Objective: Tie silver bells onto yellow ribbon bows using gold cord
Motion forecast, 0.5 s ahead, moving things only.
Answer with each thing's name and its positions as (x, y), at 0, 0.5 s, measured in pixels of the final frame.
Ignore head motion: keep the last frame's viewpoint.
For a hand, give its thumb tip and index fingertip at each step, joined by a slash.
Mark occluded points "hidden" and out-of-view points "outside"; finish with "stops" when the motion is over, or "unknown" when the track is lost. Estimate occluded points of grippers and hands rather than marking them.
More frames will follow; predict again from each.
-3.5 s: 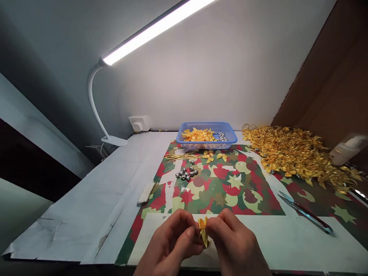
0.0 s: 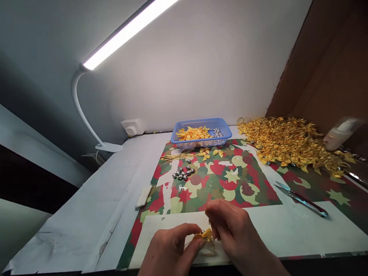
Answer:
yellow ribbon bow with silver bell and gold cord: (206, 235) (206, 226)
right hand: (213, 213)/(208, 224) (215, 217)/(215, 231)

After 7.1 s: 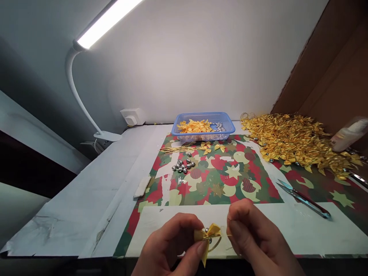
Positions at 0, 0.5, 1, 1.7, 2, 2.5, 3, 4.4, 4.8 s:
yellow ribbon bow with silver bell and gold cord: (209, 235) (209, 229) (205, 219) (203, 224) (206, 217) (202, 208) (197, 208) (201, 223) (194, 224)
right hand: (230, 219)/(231, 240) (220, 229)/(222, 252) (220, 232)/(210, 236) (218, 223)/(209, 235) (214, 225)/(205, 229) (209, 208)/(206, 220) (224, 194)/(223, 198) (212, 220)/(208, 232) (205, 221)/(202, 234)

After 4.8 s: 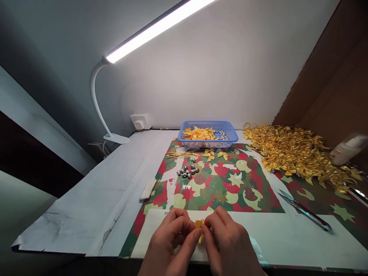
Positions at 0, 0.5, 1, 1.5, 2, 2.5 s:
yellow ribbon bow with silver bell and gold cord: (200, 227) (200, 219) (194, 222) (198, 218) (200, 219) (190, 215)
left hand: (200, 225)/(196, 246) (198, 223)/(197, 228) (190, 208)/(189, 210) (191, 218)/(190, 222) (194, 217)/(193, 232) (185, 215)/(183, 229)
right hand: (210, 224)/(207, 237) (204, 227)/(200, 238) (212, 216)/(210, 230) (211, 216)/(210, 230) (212, 217)/(210, 231) (227, 212)/(228, 223)

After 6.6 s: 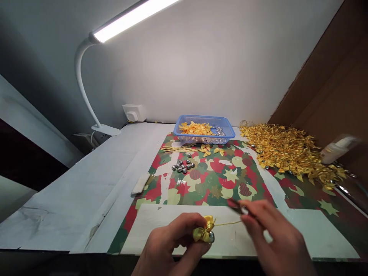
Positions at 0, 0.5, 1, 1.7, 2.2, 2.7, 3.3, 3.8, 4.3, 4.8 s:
yellow ribbon bow with silver bell and gold cord: hidden (212, 230) (210, 228) (210, 227) (214, 212) (215, 211) (197, 225) (192, 221) (192, 221) (189, 217)
red-handled thread snips: (244, 211) (282, 203) stops
right hand: (246, 215)/(239, 206) (249, 217)/(241, 199) (215, 228)/(217, 231) (223, 214)/(215, 213) (218, 213)/(214, 221) (224, 213)/(218, 219) (212, 222)/(204, 224) (205, 238)/(201, 242) (212, 209)/(208, 204) (215, 211)/(206, 203)

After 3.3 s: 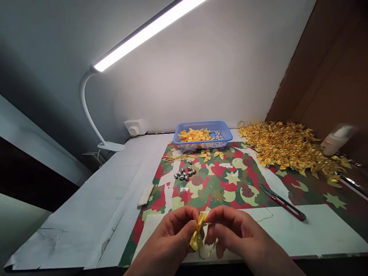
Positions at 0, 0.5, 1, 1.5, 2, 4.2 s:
yellow ribbon bow with silver bell and gold cord: (198, 230) (194, 226) (196, 227) (191, 223) (190, 222) (295, 175)
left hand: (201, 218)/(202, 225) (196, 215)/(196, 221) unknown
right hand: (211, 226)/(206, 229) (206, 242)/(203, 247) (213, 213)/(210, 209) (214, 215)/(207, 208) (213, 222)/(213, 204) (299, 170)/(296, 173)

